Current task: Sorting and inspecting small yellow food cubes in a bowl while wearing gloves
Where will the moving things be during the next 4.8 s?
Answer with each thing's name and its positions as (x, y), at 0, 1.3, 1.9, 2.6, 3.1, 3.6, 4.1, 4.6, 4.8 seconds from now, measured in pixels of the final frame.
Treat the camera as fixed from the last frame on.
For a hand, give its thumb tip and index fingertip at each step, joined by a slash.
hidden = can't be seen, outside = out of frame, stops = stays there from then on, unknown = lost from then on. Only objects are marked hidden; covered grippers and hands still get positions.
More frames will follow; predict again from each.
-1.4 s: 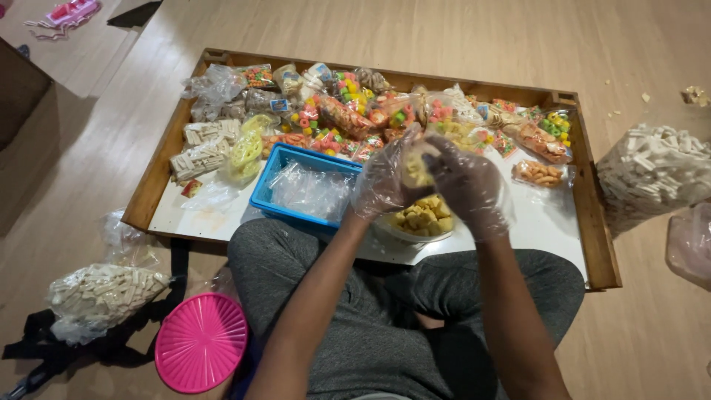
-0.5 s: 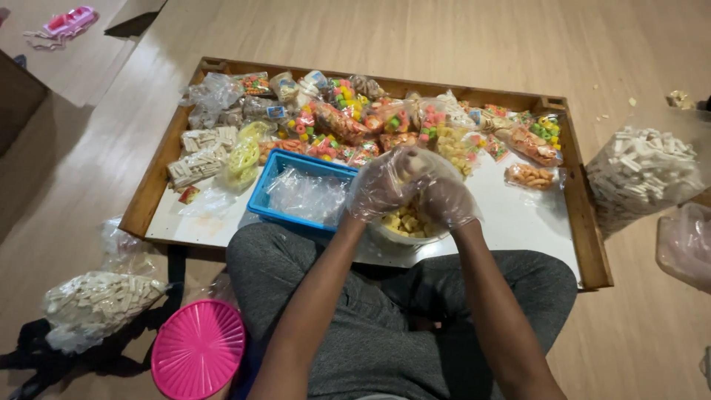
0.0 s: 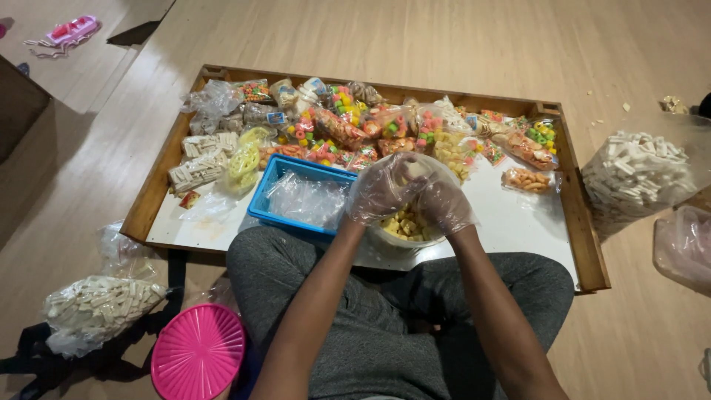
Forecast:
left hand: (423, 184)/(414, 160) (427, 192)/(418, 162) (434, 198)/(421, 155) (415, 182)/(409, 165) (412, 189)/(416, 173) (424, 200)/(418, 158) (429, 203)/(423, 154) (432, 193)/(419, 176) (428, 196)/(424, 163)
right hand: (420, 184)/(422, 181) (421, 169)/(428, 161) (430, 177)/(424, 173) (419, 178)/(418, 173) (425, 177)/(423, 170) (427, 174)/(423, 167) (427, 170)/(426, 163) (419, 174)/(419, 167) (411, 178)/(408, 172)

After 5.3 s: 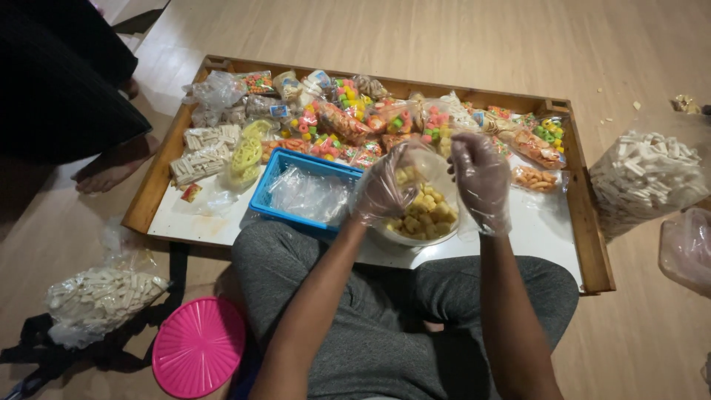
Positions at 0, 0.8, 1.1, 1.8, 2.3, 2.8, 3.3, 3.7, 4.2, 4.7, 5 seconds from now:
left hand: (423, 188)/(415, 142) (423, 181)/(423, 157) (430, 184)/(422, 166) (427, 186)/(421, 155) (426, 189)/(416, 156) (424, 182)/(415, 158) (421, 179)/(415, 159) (428, 182)/(420, 156) (430, 193)/(419, 158) (423, 184)/(419, 161) (418, 174)/(415, 159)
right hand: (456, 145)/(451, 145) (417, 204)/(428, 194) (424, 190)/(431, 184) (436, 179)/(432, 171) (440, 173)/(440, 161) (428, 205)/(436, 194) (428, 209)/(433, 196) (436, 182)/(435, 163) (427, 178)/(426, 165) (443, 175)/(444, 163) (425, 187)/(435, 176)

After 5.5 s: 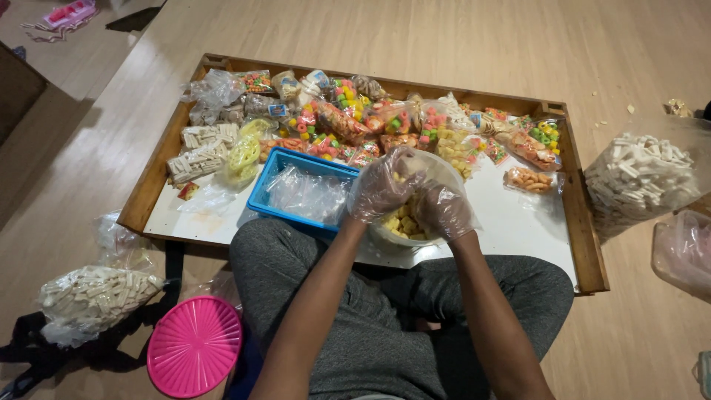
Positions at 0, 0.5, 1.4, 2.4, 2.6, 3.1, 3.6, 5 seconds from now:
small clear plastic bag of yellow cubes: (403, 171) (405, 170) (416, 177) (420, 181) (422, 182) (420, 179) (418, 177) (412, 180)
left hand: (419, 176)/(413, 155) (421, 176)/(413, 153) (430, 185)/(418, 154) (419, 206)/(414, 161) (423, 195)/(413, 156) (423, 197)/(420, 170) (422, 188)/(412, 168) (423, 190)/(418, 167)
right hand: (421, 202)/(430, 197) (419, 201)/(419, 190) (439, 168)/(455, 159) (443, 178)/(444, 176) (441, 171)/(444, 173) (436, 173)/(437, 168) (435, 170)/(436, 165) (425, 181)/(423, 181)

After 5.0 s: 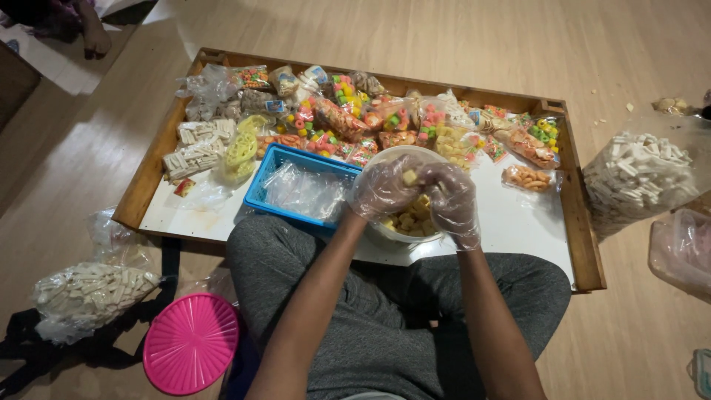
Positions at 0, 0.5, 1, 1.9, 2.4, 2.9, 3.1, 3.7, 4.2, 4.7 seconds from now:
left hand: (422, 187)/(417, 164) (420, 187)/(419, 166) (415, 189)/(416, 164) (422, 199)/(424, 170) (422, 197)/(424, 159) (427, 188)/(424, 169) (429, 181)/(423, 162) (431, 194)/(424, 149) (427, 182)/(414, 136) (422, 180)/(419, 143)
right hand: (424, 178)/(421, 177) (421, 182)/(420, 182) (430, 171)/(427, 175) (431, 169)/(427, 169) (429, 171)/(426, 169) (436, 168)/(431, 171) (439, 166)/(436, 174) (428, 164)/(423, 168) (423, 163)/(425, 159) (454, 142)/(454, 137)

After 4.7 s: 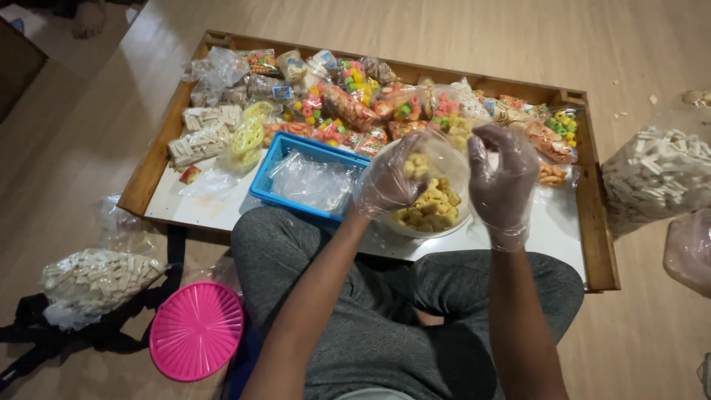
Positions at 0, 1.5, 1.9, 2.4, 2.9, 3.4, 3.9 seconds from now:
small clear plastic bag of yellow cubes: (417, 164) (413, 167) (417, 171) (419, 170) (424, 176) (430, 173) (422, 177)
left hand: (434, 176)/(431, 137) (437, 176)/(432, 148) (441, 179)/(431, 151) (438, 183)/(432, 153) (444, 201)/(430, 143) (434, 197)/(429, 145) (436, 182)/(425, 139)
right hand: (469, 137)/(470, 132) (421, 176)/(420, 171) (448, 166)/(460, 149) (435, 174)/(432, 164) (443, 175)/(442, 176) (454, 171)/(457, 164) (435, 177)/(434, 169)

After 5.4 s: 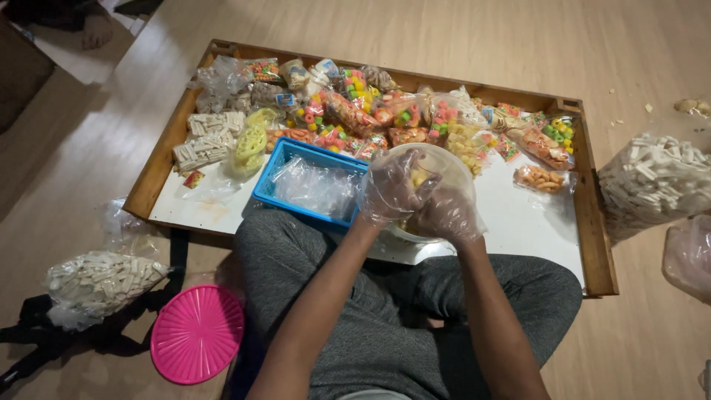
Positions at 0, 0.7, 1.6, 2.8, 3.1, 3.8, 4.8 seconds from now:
left hand: (439, 176)/(417, 146) (432, 167)/(416, 146) (439, 169)/(420, 145) (451, 195)/(430, 139) (455, 199)/(431, 145) (448, 187)/(425, 131) (432, 173)/(411, 133)
right hand: (419, 201)/(429, 183) (405, 218)/(420, 213) (448, 164)/(458, 156) (446, 168)/(441, 162) (449, 168)/(444, 161) (448, 154)/(445, 152) (467, 146)/(466, 137)

